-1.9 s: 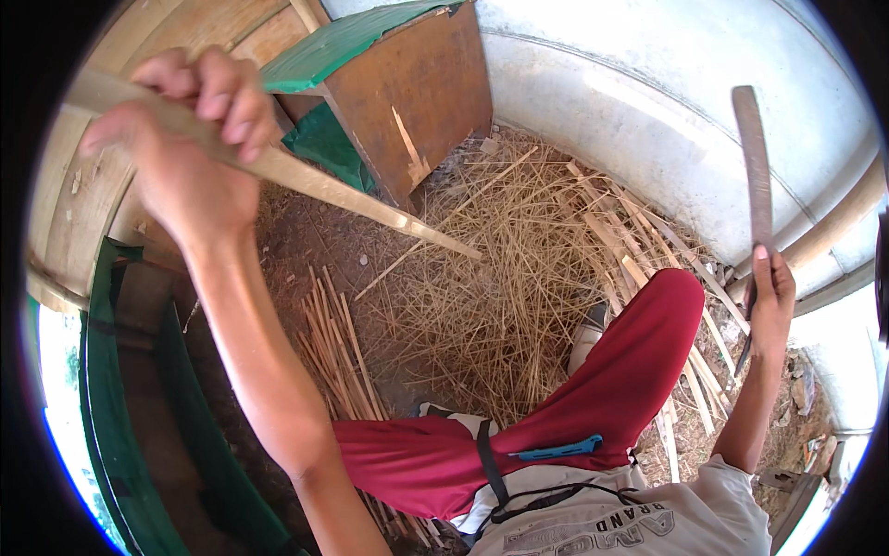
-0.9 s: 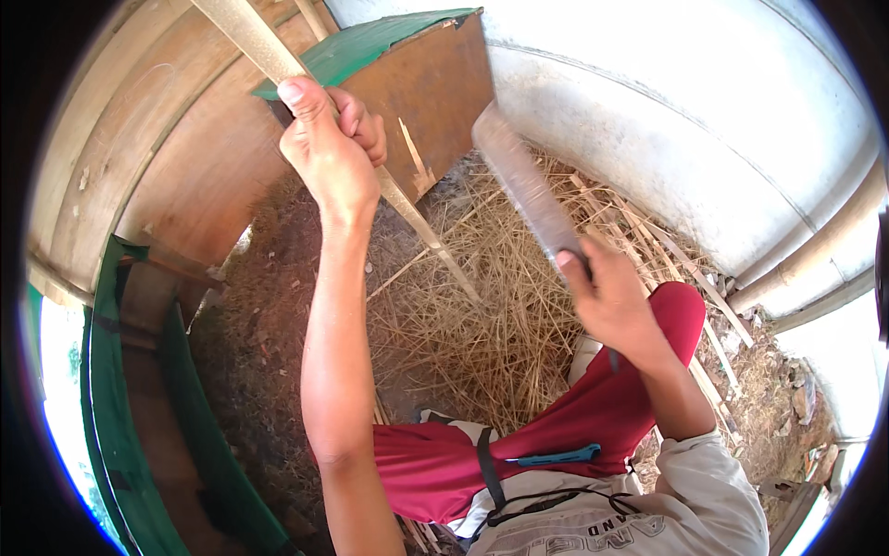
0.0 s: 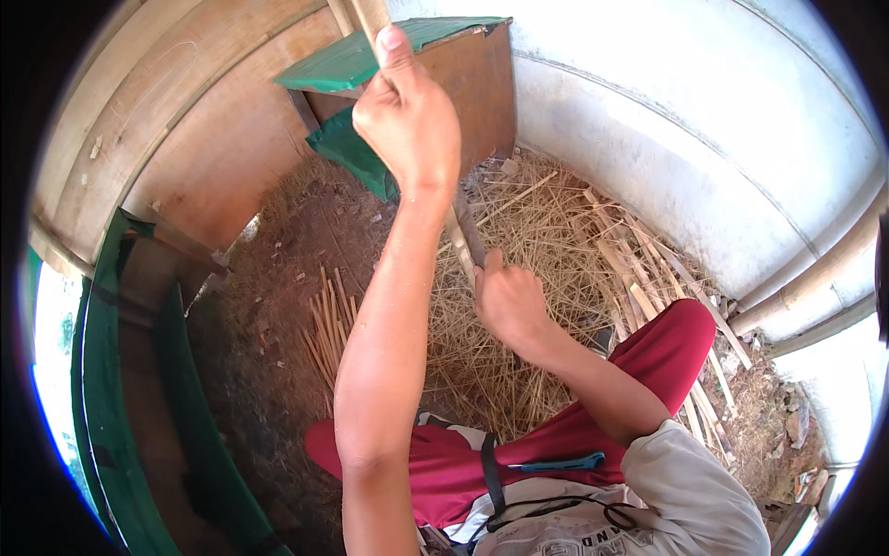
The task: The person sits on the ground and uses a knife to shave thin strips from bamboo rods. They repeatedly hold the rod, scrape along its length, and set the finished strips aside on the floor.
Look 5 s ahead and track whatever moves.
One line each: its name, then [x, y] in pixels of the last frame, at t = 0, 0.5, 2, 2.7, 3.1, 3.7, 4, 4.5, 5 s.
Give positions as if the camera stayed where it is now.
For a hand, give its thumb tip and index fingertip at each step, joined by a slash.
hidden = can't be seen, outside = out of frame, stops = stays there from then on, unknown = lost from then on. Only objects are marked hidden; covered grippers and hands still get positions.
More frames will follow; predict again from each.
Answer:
long flat bamboo strip: [456, 236] [436, 241] [404, 258] [331, 260] [340, 290] [372, 304] [380, 300] [383, 323] [413, 312]
machete: [469, 231] [455, 219] [598, 237] [654, 450] [632, 467] hidden hidden hidden hidden
blue utility knife: [563, 464] [563, 464] [563, 464] [563, 464] [563, 464] [563, 464] [561, 465] [571, 456] [576, 312]
left hand: [383, 32]/[418, 110] [345, 50]/[388, 119] [250, 103]/[312, 143] unknown
right hand: [482, 266]/[493, 272] [474, 274]/[484, 268] [621, 281]/[623, 274] [643, 466]/[655, 465] [627, 474]/[640, 474] [688, 420]/[684, 428] [588, 455]/[598, 450] [573, 470]/[577, 454] [541, 324]/[546, 315]

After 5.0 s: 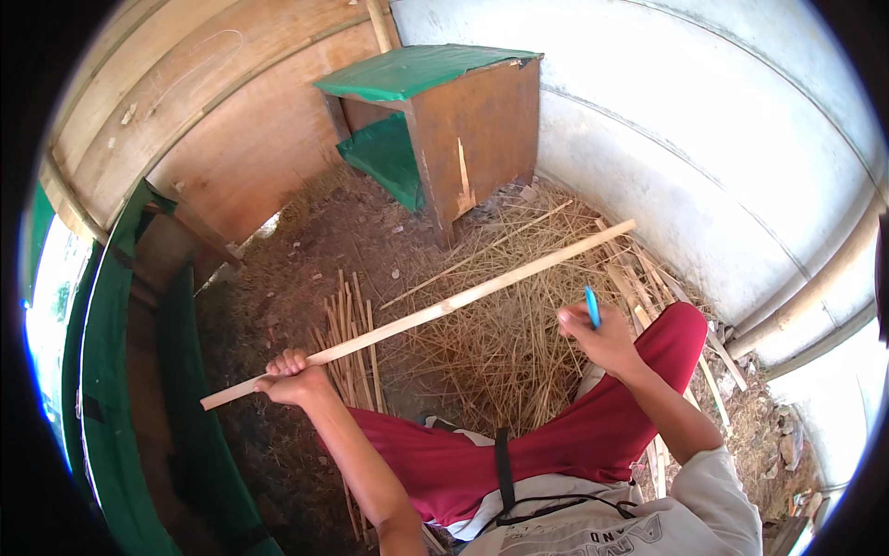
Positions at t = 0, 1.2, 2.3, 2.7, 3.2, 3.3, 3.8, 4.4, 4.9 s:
long flat bamboo strip: [440, 307] [533, 216] [528, 226] [534, 231] [532, 239] [533, 241] [536, 233] [529, 230] [520, 251]
blue utility knife: [593, 311] [604, 232] [586, 220] [589, 220] [587, 222] [586, 221] [587, 227] [584, 225] [571, 231]
left hand: [253, 390]/[275, 373] [357, 323]/[343, 312] [473, 285]/[450, 242] [481, 285]/[459, 249] [464, 271]/[463, 271] [459, 270]/[457, 270] [477, 275]/[479, 270] [490, 271]/[459, 241] [481, 307]/[458, 309]
right hand: [563, 319]/[566, 315] [602, 199]/[595, 200] [594, 191]/[580, 179] [597, 190]/[581, 175] [597, 192]/[580, 178] [597, 192]/[580, 178] [598, 194]/[582, 189] [598, 191]/[580, 183] [568, 199]/[552, 190]

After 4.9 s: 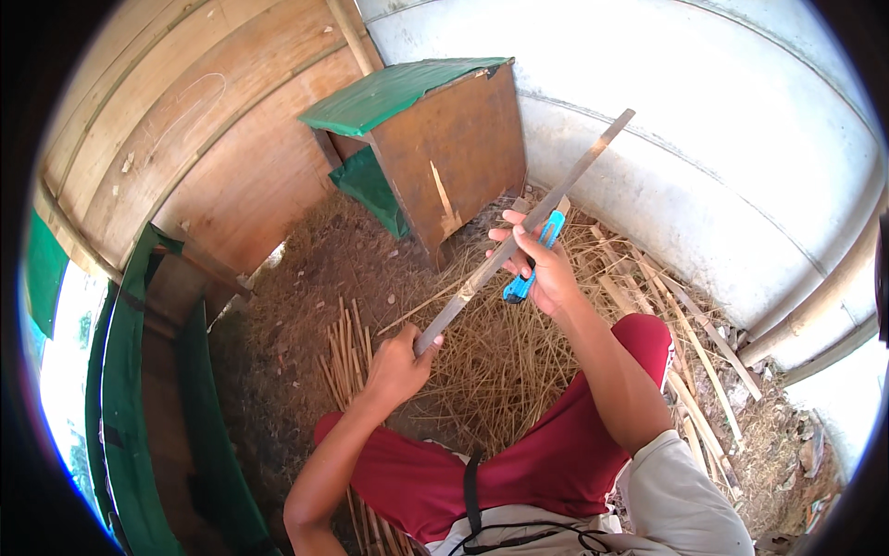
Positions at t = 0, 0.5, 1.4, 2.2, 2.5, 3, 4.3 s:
long flat bamboo strip: [471, 288] [468, 312] [446, 334] [452, 338] [452, 348] [463, 388] [468, 438]
blue utility knife: [536, 256] [531, 261] [491, 324] [495, 325] [498, 333] [526, 306] [548, 307]
left hand: [438, 346]/[417, 348] [447, 367]/[430, 376] [424, 378]/[436, 400] [432, 376]/[443, 401] [435, 390]/[444, 412] [433, 439]/[439, 465] [413, 544]/[410, 538]
right hand: [516, 227]/[504, 217] [491, 246]/[500, 251] [484, 323]/[493, 324] [487, 326]/[483, 319] [486, 334]/[478, 321] [508, 311]/[516, 316] [539, 305]/[542, 308]

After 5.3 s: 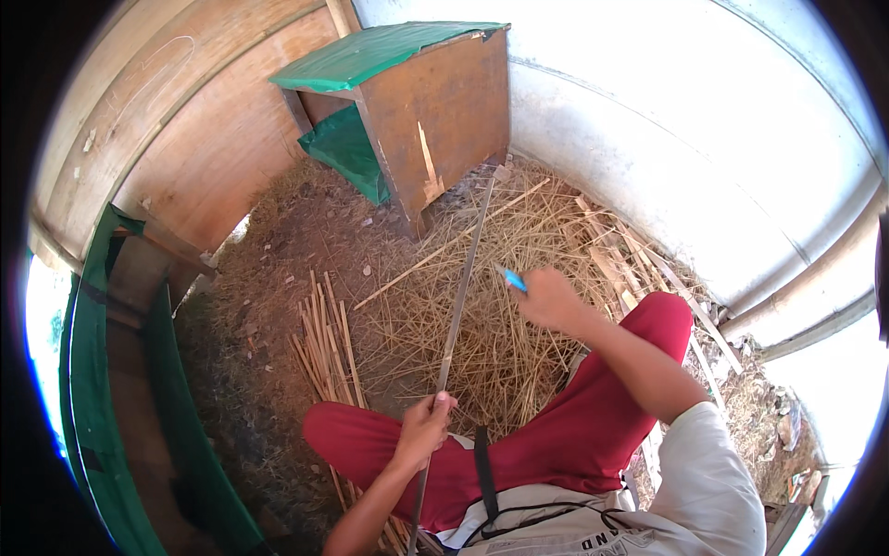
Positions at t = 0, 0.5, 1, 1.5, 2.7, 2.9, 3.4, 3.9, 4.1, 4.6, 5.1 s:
long flat bamboo strip: [449, 352] [460, 343] [463, 356] [462, 425] [445, 311] [458, 285] [501, 208] [522, 197] [521, 191] [502, 207] [498, 204]
blue utility knife: [525, 288] [506, 322] [510, 317] [552, 285] [506, 303] [514, 279] [541, 247] [535, 245] [542, 231] [523, 243] [520, 239]
left hand: [443, 395]/[452, 411] [476, 392]/[455, 407] [470, 425]/[455, 429] [440, 514]/[430, 514] [382, 316]/[382, 313] [390, 305]/[377, 269] [319, 424]/[295, 419] [339, 428]/[321, 419] [338, 419]/[334, 417] [432, 373]/[404, 354] [507, 320]/[494, 319]
right hand: [518, 297]/[522, 299] [489, 328]/[503, 327] [502, 320]/[508, 321] [541, 283]/[544, 286] [487, 321]/[486, 296] [499, 287]/[505, 275] [513, 242]/[516, 233] [511, 226]/[496, 232] [509, 221]/[495, 226] [503, 227]/[482, 223] [501, 225]/[473, 228]

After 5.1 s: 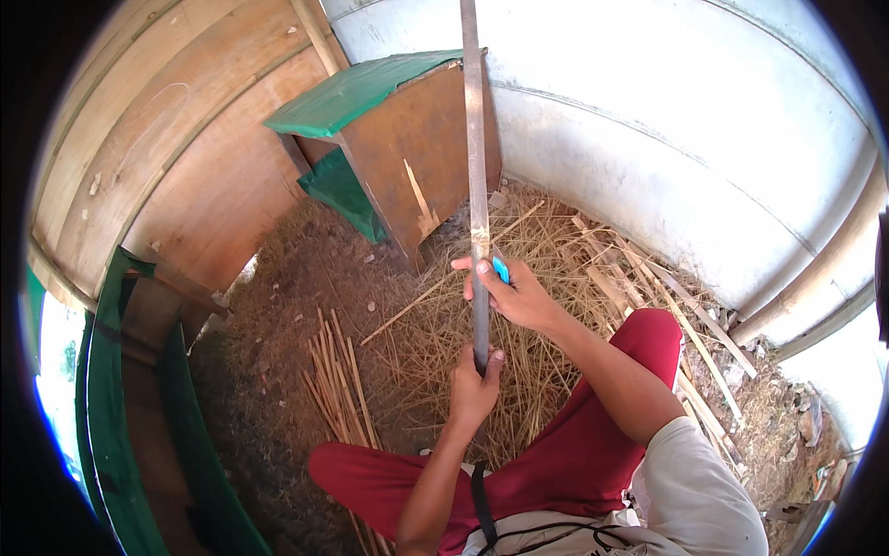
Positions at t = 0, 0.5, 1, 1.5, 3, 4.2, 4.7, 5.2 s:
long flat bamboo strip: [479, 239] [481, 233] [442, 298] [447, 357] [457, 494] [439, 383] [459, 359] [445, 359]
blue utility knife: [501, 274] [501, 282] [518, 270] [494, 332] [553, 303] [493, 337] [499, 318] [496, 338]
left hand: [499, 352]/[487, 351] [481, 341]/[474, 360] [424, 414]/[410, 436] [468, 467]/[443, 477] outside [462, 514]/[430, 510] [459, 463]/[452, 466] [427, 452]/[447, 475]
right hand: [479, 262]/[455, 266] [476, 260]/[453, 259] [494, 273]/[492, 277] [477, 336]/[483, 336] [540, 303]/[544, 305] [456, 325]/[477, 344] [463, 312]/[468, 320] [478, 348]/[488, 345]

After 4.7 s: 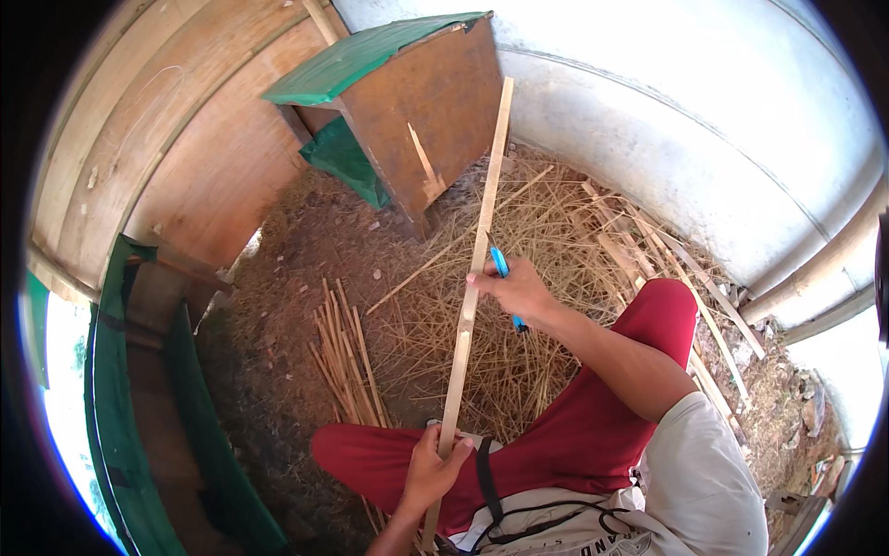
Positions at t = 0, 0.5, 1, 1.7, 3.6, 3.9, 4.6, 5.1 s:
long flat bamboo strip: [465, 328] [452, 328] [449, 356] [450, 383] [416, 437] [415, 427] [423, 464] [398, 423]
blue utility knife: [507, 285] [504, 306] [493, 317] [501, 324] [541, 278] [518, 254] [538, 227] [509, 267]
left hand: [465, 437]/[459, 440] [433, 425]/[454, 449] [434, 446]/[453, 471] [434, 472]/[451, 482] [411, 533]/[397, 528] [415, 522]/[410, 523] [403, 545]/[394, 547] [402, 514]/[400, 512]
right hand: [469, 279]/[475, 288] [485, 317]/[496, 314] [483, 323]/[489, 323] [495, 331]/[502, 331] [527, 283]/[534, 282] [496, 260]/[507, 274] [517, 226]/[522, 240] [501, 277]/[519, 278]

